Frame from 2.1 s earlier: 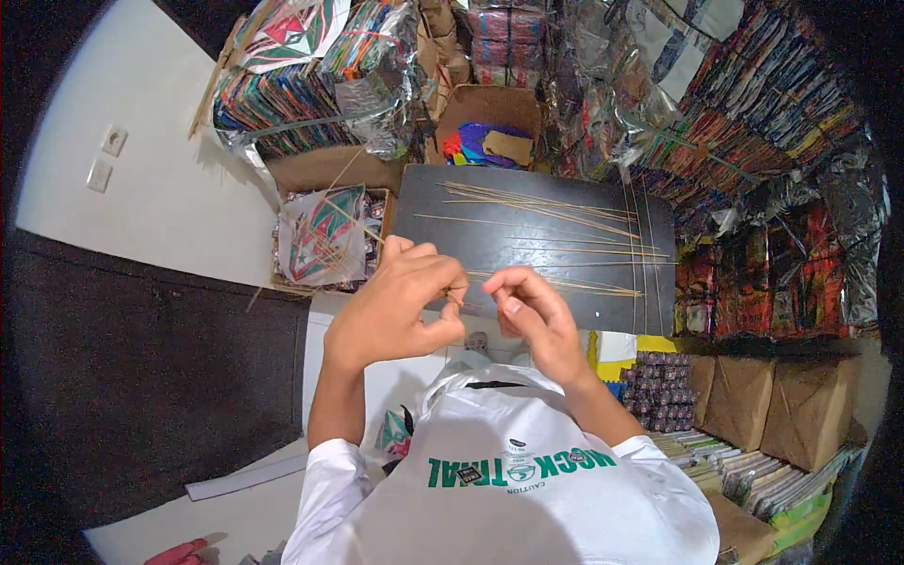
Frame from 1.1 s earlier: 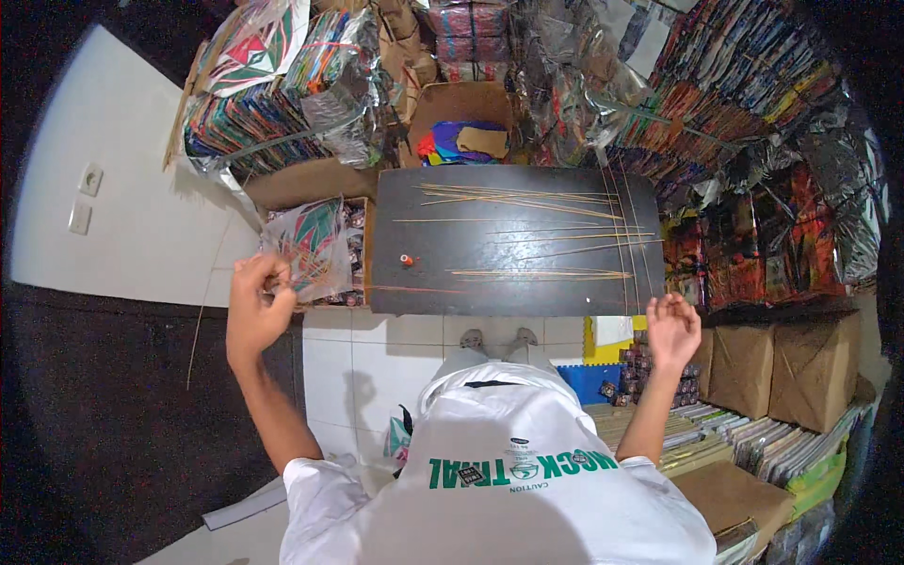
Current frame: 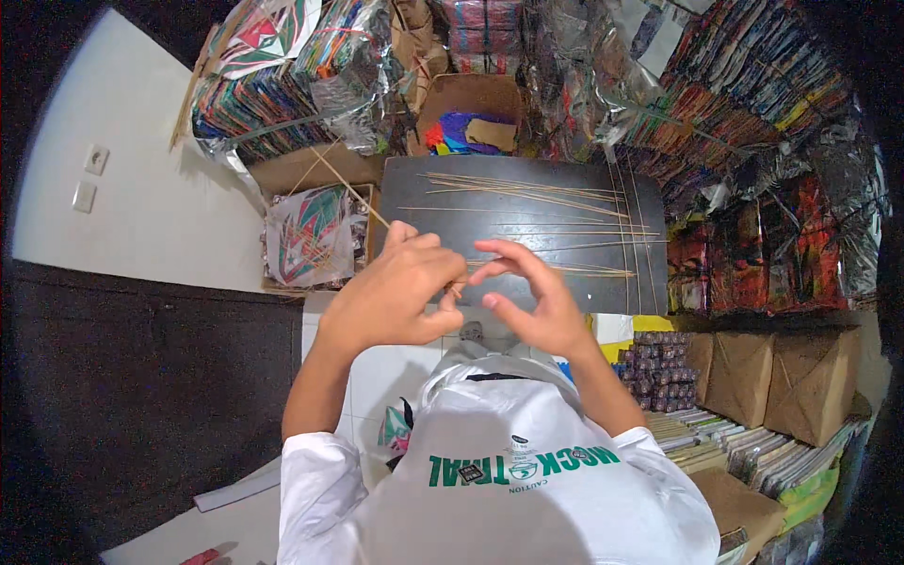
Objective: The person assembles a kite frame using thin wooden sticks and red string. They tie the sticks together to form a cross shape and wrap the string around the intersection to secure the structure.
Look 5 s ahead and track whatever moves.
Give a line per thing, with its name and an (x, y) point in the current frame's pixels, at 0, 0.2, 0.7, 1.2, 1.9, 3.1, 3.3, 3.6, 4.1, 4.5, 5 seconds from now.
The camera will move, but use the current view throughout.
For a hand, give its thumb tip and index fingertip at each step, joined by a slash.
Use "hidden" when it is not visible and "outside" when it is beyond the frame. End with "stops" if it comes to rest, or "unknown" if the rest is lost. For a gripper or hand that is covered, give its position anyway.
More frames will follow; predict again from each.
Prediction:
wooden stick cross kite frame: (336, 172) (338, 171) (341, 160) (348, 139) (387, 148) (508, 136) (520, 137) stops
red string: (465, 285) (468, 290) (478, 290) (497, 283) (507, 315) hidden hidden hidden hidden hidden hidden
left hand: (447, 306)/(445, 293) (455, 311)/(453, 297) (464, 307)/(458, 294) (466, 267)/(475, 238) (396, 156)/(405, 150) (515, 183)/(529, 171) (524, 187)/(539, 176) (528, 193)/(543, 184) (526, 195)/(543, 185) (527, 198)/(544, 200) (524, 201)/(539, 195)
right hand: (493, 298)/(486, 243) (481, 305)/(473, 248) (488, 293)/(486, 292) (494, 285)/(495, 287) (507, 319)/(508, 320) (533, 194)/(535, 177) (540, 176)/(548, 167) (537, 177)/(547, 170) (537, 179)/(541, 166) (535, 188)/(538, 167) (531, 192)/(538, 173)

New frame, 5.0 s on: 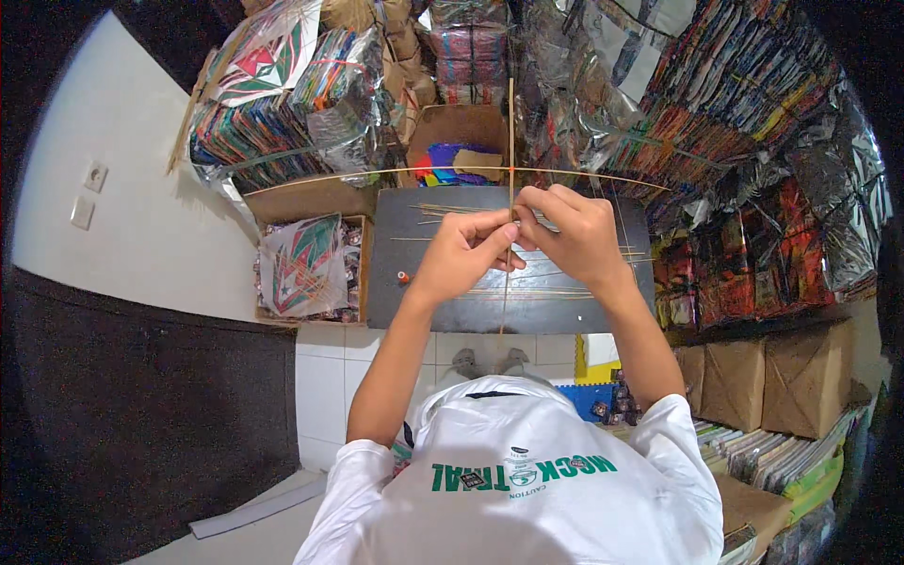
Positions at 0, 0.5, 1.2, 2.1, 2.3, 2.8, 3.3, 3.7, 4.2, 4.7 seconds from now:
wooden stick cross kite frame: (511, 175) (427, 189) (370, 232) (317, 324) (317, 322) (311, 310) (367, 279) (357, 289) (355, 292) (350, 298)
left hand: (515, 229)/(529, 223) (445, 234)/(457, 221) (398, 266)/(395, 256) (461, 278)/(481, 254) (463, 281)/(483, 259) (464, 276)/(482, 257) (500, 272)/(496, 249) (493, 271)/(499, 263) (496, 277)/(496, 273) (493, 279)/(496, 275)
right hand: (521, 221)/(528, 203) (544, 232)/(548, 217) (553, 241)/(557, 226) (522, 279)/(522, 266) (521, 275)/(521, 262) (518, 271)/(515, 256) (513, 271)/(513, 251) (516, 275)/(517, 256) (518, 274)/(519, 268) (515, 274)/(518, 270)

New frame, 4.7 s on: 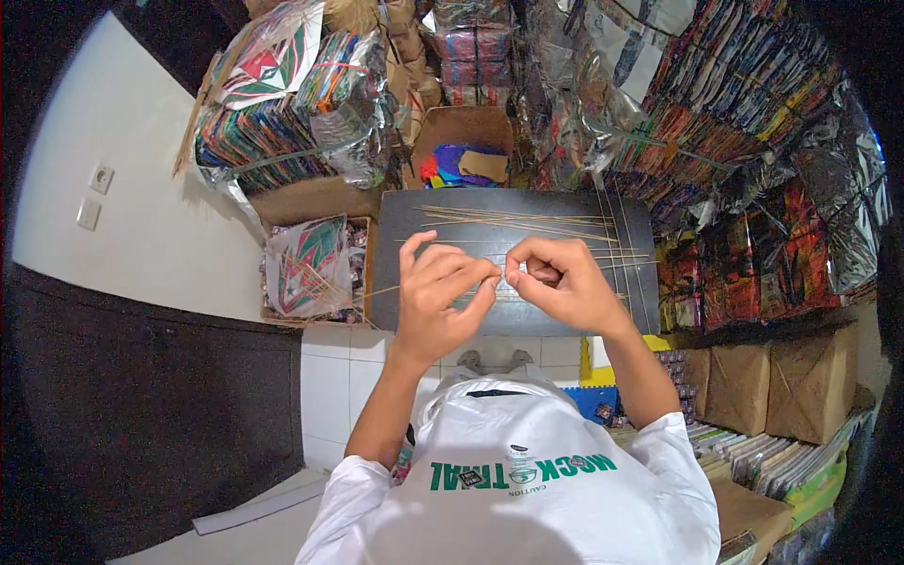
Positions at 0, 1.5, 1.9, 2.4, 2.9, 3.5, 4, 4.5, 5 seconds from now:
wooden stick cross kite frame: (349, 299) (342, 336) (358, 359) (354, 363) (349, 379) (340, 374) (347, 365) (353, 336) (349, 335)
red string: (503, 275) (502, 284) (496, 285) (500, 296) (491, 295) (491, 298) (493, 298) (494, 294) (488, 286)
left hand: (490, 282)/(494, 277) (489, 297)/(492, 287) (485, 291)/(485, 281) (490, 310)/(493, 302) (482, 300)/(482, 293) (482, 306)/(482, 299) (484, 307)/(486, 301) (484, 301)/(481, 290) (471, 293)/(466, 288)
right hand: (512, 277)/(515, 272) (508, 282)/(509, 271) (505, 295)/(504, 283) (507, 293)/(505, 280) (503, 307)/(499, 290) (503, 309)/(497, 294) (503, 302)/(496, 283) (499, 303)/(497, 288) (497, 292)/(496, 291)

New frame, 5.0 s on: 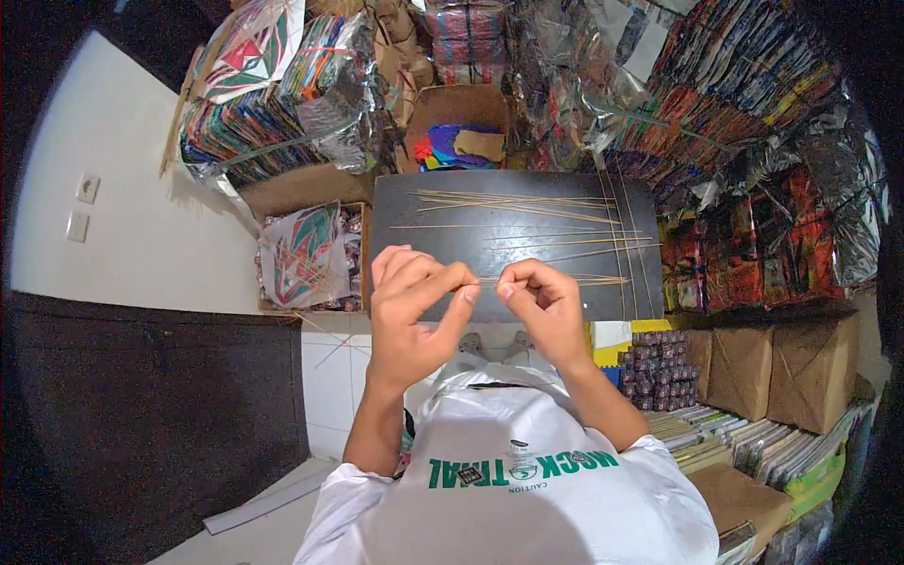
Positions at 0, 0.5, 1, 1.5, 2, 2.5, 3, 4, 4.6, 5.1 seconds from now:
wooden stick cross kite frame: (343, 342) (342, 349) (342, 354) (361, 367) (362, 358) (357, 351) (356, 355) (363, 345) (363, 347) (350, 356)
red string: (489, 282) (485, 288) (499, 295) (507, 304) (513, 304) (499, 287) (496, 286) (508, 302) (505, 304) (496, 294)
left hand: (470, 291)/(466, 286) (477, 298)/(477, 291) (491, 309)/(489, 298) (496, 315)/(494, 304) (500, 316)/(503, 299) (480, 299)/(477, 288) (478, 292)/(475, 286) (497, 316)/(504, 297) (490, 312)/(487, 301) (467, 301)/(465, 292)
right hand: (499, 288)/(498, 285) (491, 293)/(484, 287) (508, 287)/(500, 293) (512, 299)/(502, 303) (511, 300)/(499, 303) (516, 298)/(511, 301) (507, 288)/(503, 294) (514, 304)/(506, 311) (516, 306)/(508, 311) (513, 303)/(510, 305)

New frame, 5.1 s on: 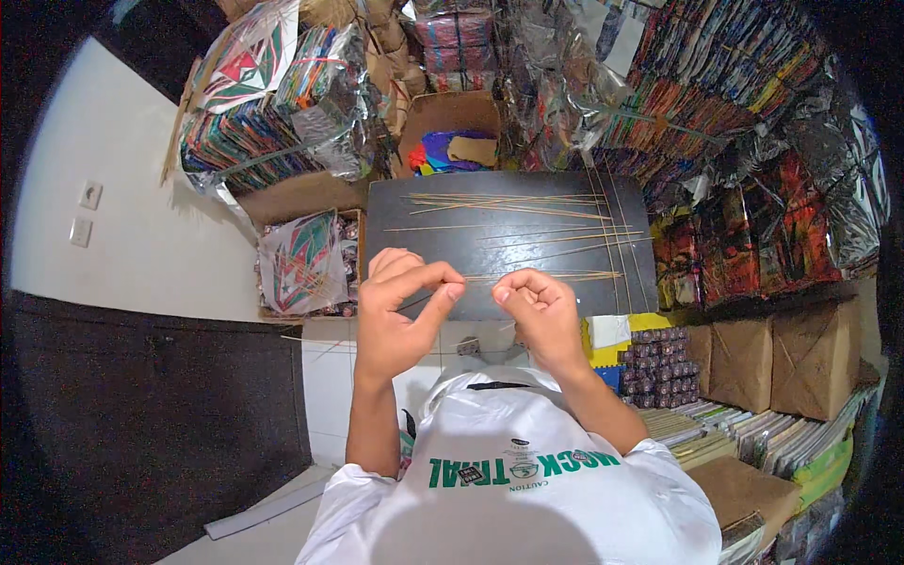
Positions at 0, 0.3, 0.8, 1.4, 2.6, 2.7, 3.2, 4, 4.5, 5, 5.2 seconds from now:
wooden stick cross kite frame: (339, 343) (400, 369) (415, 367) (417, 358) (361, 296) (357, 286) (373, 266) (435, 282) (440, 280) (464, 276) (464, 278)
red string: (480, 282) (472, 263) (373, 267) (415, 253) (558, 212) (556, 207) (547, 180) (559, 165) (543, 169) (508, 187) (507, 189)
left hand: (451, 289)/(448, 280) (388, 269)/(388, 263) (327, 245)/(332, 241) (319, 244)/(322, 236) (356, 307)/(357, 302) (351, 297)/(353, 292) (371, 274)/(372, 272) (436, 289)/(437, 280) (443, 284)/(443, 273) (462, 282)/(463, 270) (459, 281)/(465, 270)
right hand: (498, 292)/(496, 294) (550, 259)/(548, 255) (537, 279)/(520, 265) (538, 274)/(533, 278) (571, 211)/(560, 202) (568, 212)/(557, 202) (555, 220)/(546, 211) (567, 215)/(561, 215) (540, 239)/(544, 234) (481, 276)/(482, 264) (480, 274)/(480, 263)

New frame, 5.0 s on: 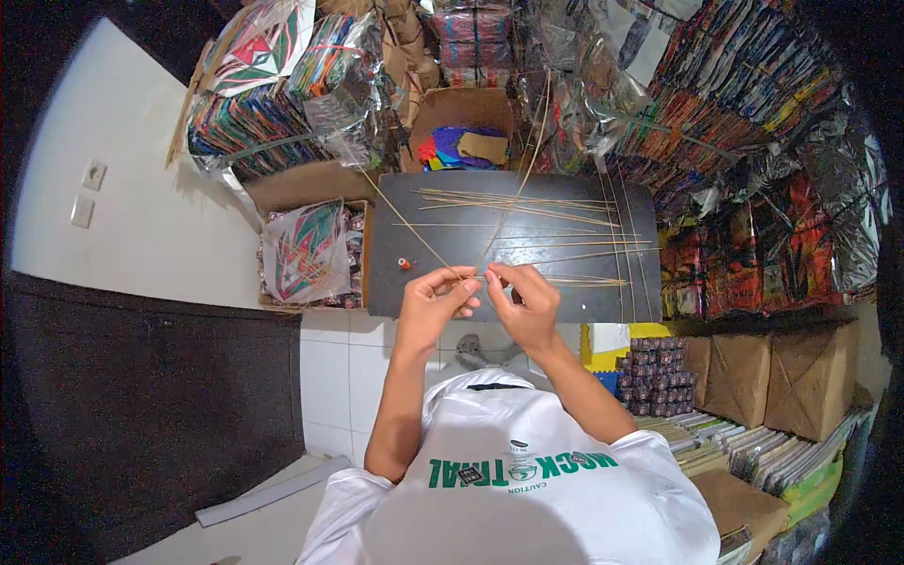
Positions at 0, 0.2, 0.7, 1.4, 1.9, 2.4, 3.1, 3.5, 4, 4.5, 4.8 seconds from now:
wooden stick cross kite frame: (475, 278) (475, 280) (477, 283) (477, 284) (474, 284) (474, 287) (475, 271) (415, 279) (421, 295) (391, 292) (386, 297)
red string: (525, 191) (524, 192) (531, 185) (533, 185) (527, 190) (549, 185) (560, 165) (546, 162) (532, 205) (459, 226) (451, 232)
left hand: (472, 284)/(473, 271) (469, 283)/(476, 272) (468, 284)/(480, 273) (468, 285)/(482, 273) (465, 286)/(477, 274) (465, 288)/(472, 276) (520, 364)/(531, 357) (518, 357)/(517, 351) (525, 380)/(514, 375) (498, 371)/(501, 367) (486, 366)/(491, 363)
right hand: (492, 278)/(494, 267) (491, 277)/(493, 266) (496, 273)/(497, 263) (496, 275)/(498, 266) (500, 269)/(499, 258) (515, 230)/(512, 229) (524, 211)/(520, 211) (599, 243)/(597, 242) (565, 255)/(563, 253) (503, 270)/(501, 269) (496, 276)/(494, 274)

